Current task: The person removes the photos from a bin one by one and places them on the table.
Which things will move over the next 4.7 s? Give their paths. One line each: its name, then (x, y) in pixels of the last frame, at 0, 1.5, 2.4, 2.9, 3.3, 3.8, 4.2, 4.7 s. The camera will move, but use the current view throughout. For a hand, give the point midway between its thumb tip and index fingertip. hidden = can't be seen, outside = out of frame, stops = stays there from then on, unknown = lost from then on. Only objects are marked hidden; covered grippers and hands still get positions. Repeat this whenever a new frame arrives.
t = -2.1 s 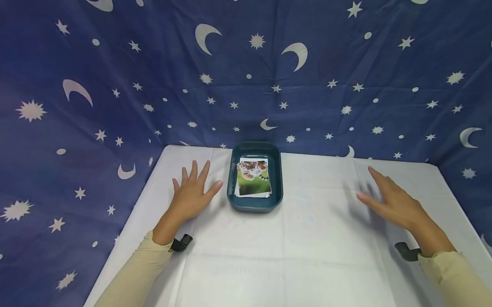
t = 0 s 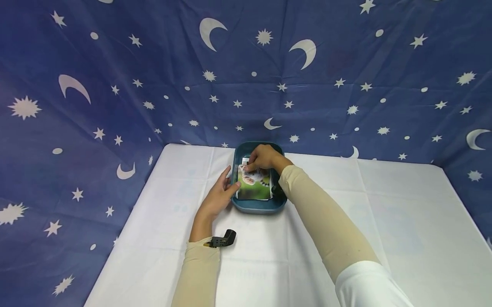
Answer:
tiger cub photo with green background: (254, 182) (262, 185) (315, 181) (311, 184) (311, 184) (309, 181) stops
right hand: (247, 168) (260, 169) (319, 166) (314, 170) (315, 172) (298, 155) (253, 154) (249, 170)

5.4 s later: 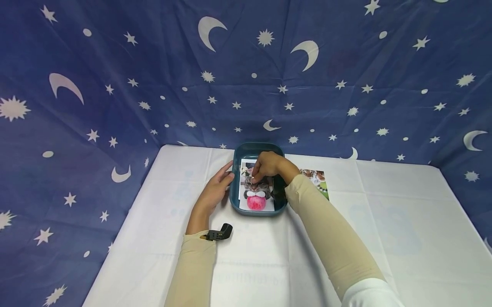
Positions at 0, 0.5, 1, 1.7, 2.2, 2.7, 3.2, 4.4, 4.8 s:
photo of tabby cat with pink ball: (257, 191) (256, 191) (254, 187) (306, 177) (349, 185) stops
right hand: (252, 179) (253, 173) (254, 170) (310, 159) (348, 169) (344, 171) (337, 163) (240, 164) (244, 174)

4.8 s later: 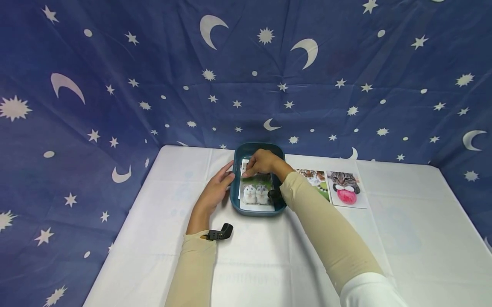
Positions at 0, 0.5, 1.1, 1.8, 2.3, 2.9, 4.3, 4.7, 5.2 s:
photo of two white hamsters: (257, 193) (257, 192) (257, 192) (273, 179) (341, 181) (388, 187) (382, 192) stops
right hand: (244, 174) (246, 178) (247, 178) (268, 161) (336, 161) (379, 169) (360, 154) (298, 144) (248, 153)

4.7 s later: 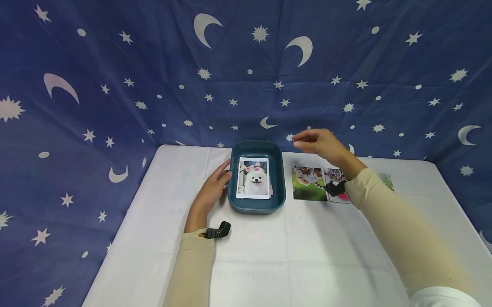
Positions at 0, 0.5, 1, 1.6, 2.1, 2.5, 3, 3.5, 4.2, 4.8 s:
white fluffy dog photo: (253, 177) (253, 177) (253, 177) (253, 187) (253, 187) (254, 186) (265, 176) (313, 202) (312, 229) (313, 229)
right hand: (294, 142) (245, 151) (241, 156) (242, 165) (240, 168) (243, 170) (266, 153) (313, 179) (310, 206) (316, 203)

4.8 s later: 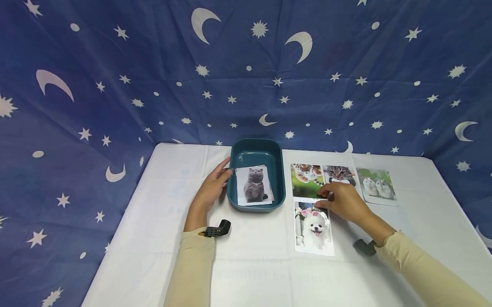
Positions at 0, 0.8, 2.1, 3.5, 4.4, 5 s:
gray cat photo with white background: (254, 185) (254, 185) (254, 186) (255, 185) (333, 196) (356, 228)
right hand: (316, 200) (283, 171) (239, 171) (248, 168) (329, 172) (349, 204)

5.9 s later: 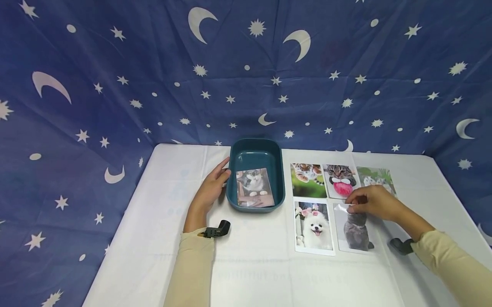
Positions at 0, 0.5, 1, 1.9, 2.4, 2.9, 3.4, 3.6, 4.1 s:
pinkish photo of gray and white kitten: (254, 188) (254, 188) (254, 188) (254, 188) (253, 189) (254, 188) (255, 186) (256, 185) (289, 175)
right hand: (347, 208) (348, 195) (285, 170) (238, 164) (242, 174) (241, 172) (248, 171) (252, 171) (293, 159)

